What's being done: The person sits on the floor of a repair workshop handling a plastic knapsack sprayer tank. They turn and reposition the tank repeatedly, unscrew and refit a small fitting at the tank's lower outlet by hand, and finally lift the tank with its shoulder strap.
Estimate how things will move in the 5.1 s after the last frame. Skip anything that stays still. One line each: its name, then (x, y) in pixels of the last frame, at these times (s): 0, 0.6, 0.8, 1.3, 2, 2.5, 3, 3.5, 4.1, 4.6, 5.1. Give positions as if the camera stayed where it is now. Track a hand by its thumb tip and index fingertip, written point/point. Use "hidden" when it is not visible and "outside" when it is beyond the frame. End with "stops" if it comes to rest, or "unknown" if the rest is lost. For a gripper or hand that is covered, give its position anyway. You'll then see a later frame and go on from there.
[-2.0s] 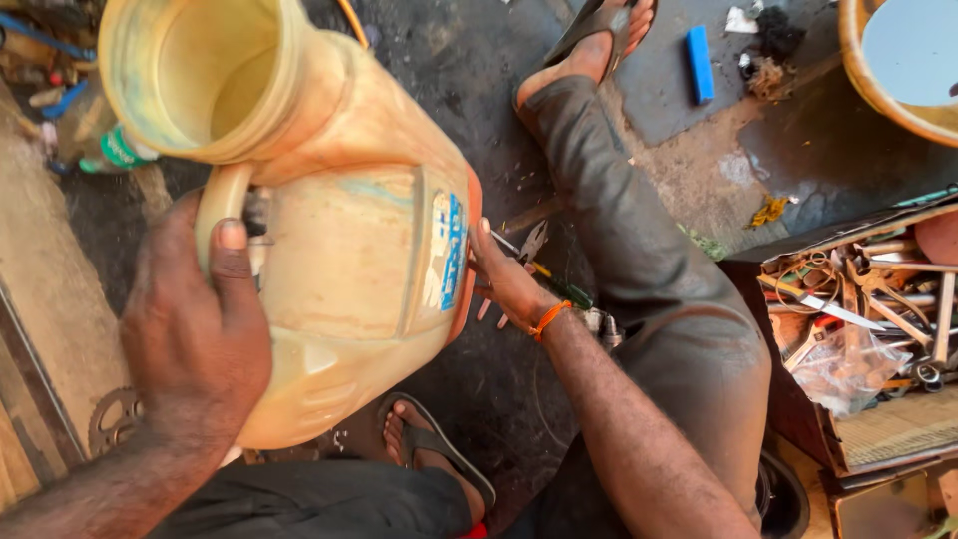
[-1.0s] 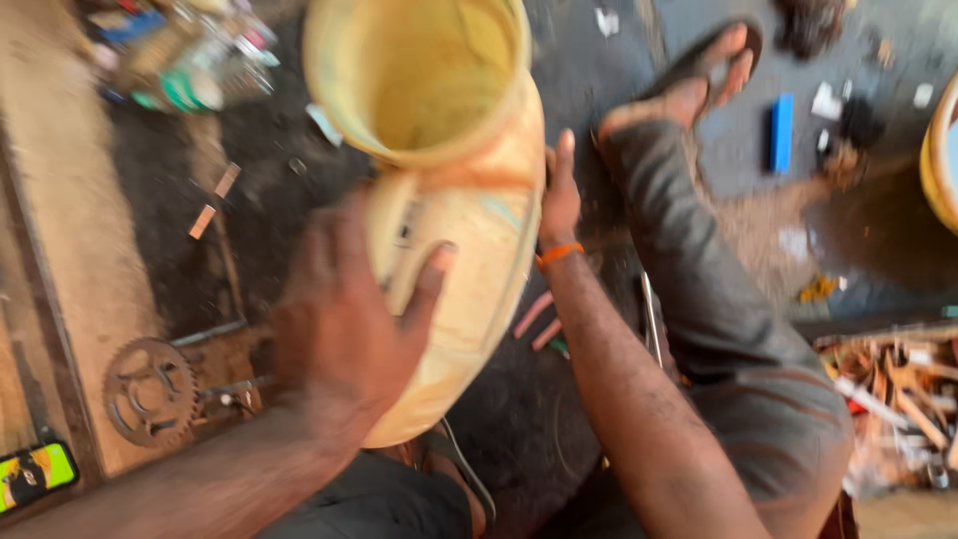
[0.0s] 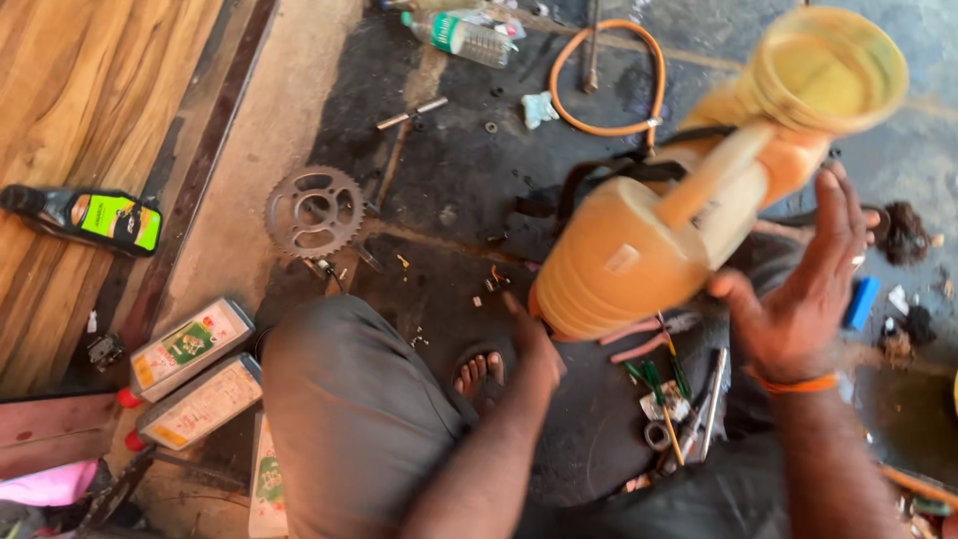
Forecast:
yellow plastic knapsack sprayer tank with orange base: (674, 217) (639, 196) (627, 189) (686, 208) (678, 225) (683, 227) (663, 225) (679, 216) (645, 241) (639, 219) (638, 221)
pliers with pinkish-red handles: (650, 334) (650, 334) (650, 334) (650, 334) (650, 334) (715, 361) (707, 343) (706, 353) stops
thin screwdriver with green handle: (674, 359) (674, 359) (674, 359) (674, 359) (674, 359) (674, 359) (650, 353) (688, 395) stops
left hand: (496, 278)/(528, 289) (504, 259)/(558, 283) (497, 239)/(516, 256) (511, 255)/(521, 248) (502, 253)/(517, 241) (539, 276)/(504, 251) (578, 305)/(504, 254) (576, 300)/(506, 254) (503, 292)/(520, 291) (505, 280)/(541, 300) (504, 278)/(572, 255)
right hand: (710, 282)/(828, 191) (612, 160)/(674, 107) (629, 171)/(688, 115) (775, 194)/(717, 198) (685, 350)/(702, 336) (630, 373)/(668, 357) (660, 350)/(665, 346) (863, 165)/(892, 145) (674, 200)/(741, 180) (661, 178)/(716, 143) (682, 191)/(742, 156)

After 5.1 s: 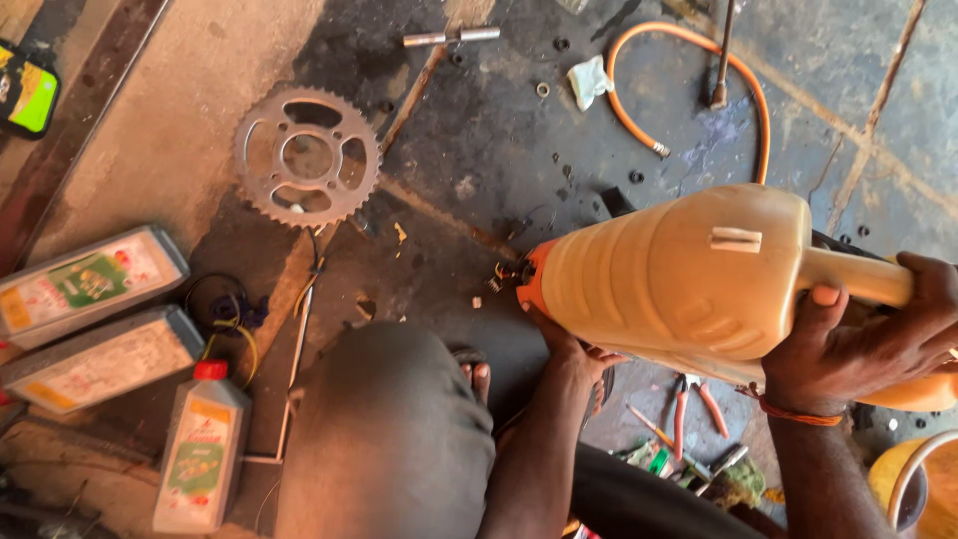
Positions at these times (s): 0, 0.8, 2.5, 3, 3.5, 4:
yellow plastic knapsack sprayer tank with orange base: (718, 284) (745, 182) (763, 274) (745, 275) (701, 230) (660, 189)
left hand: (520, 281)/(604, 276) (571, 236)/(604, 245) unknown

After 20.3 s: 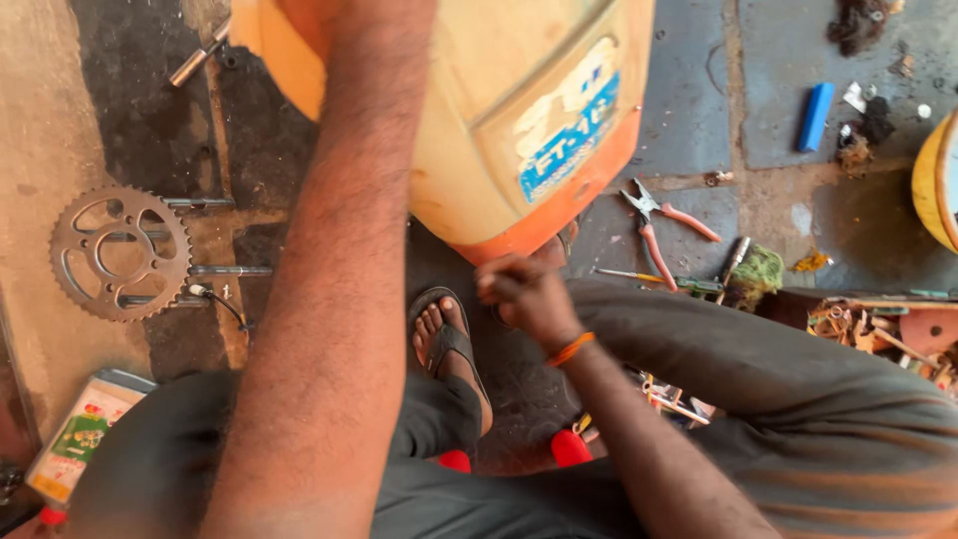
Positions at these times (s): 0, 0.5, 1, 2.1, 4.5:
yellow plastic knapsack sprayer tank with orange base: hidden (485, 101) (491, 74) (494, 82) (497, 108)
right hand: (481, 279)/(477, 276) (505, 242)/(503, 236) (507, 237)/(506, 228) (521, 241)/(513, 226) (508, 236)/(513, 233)

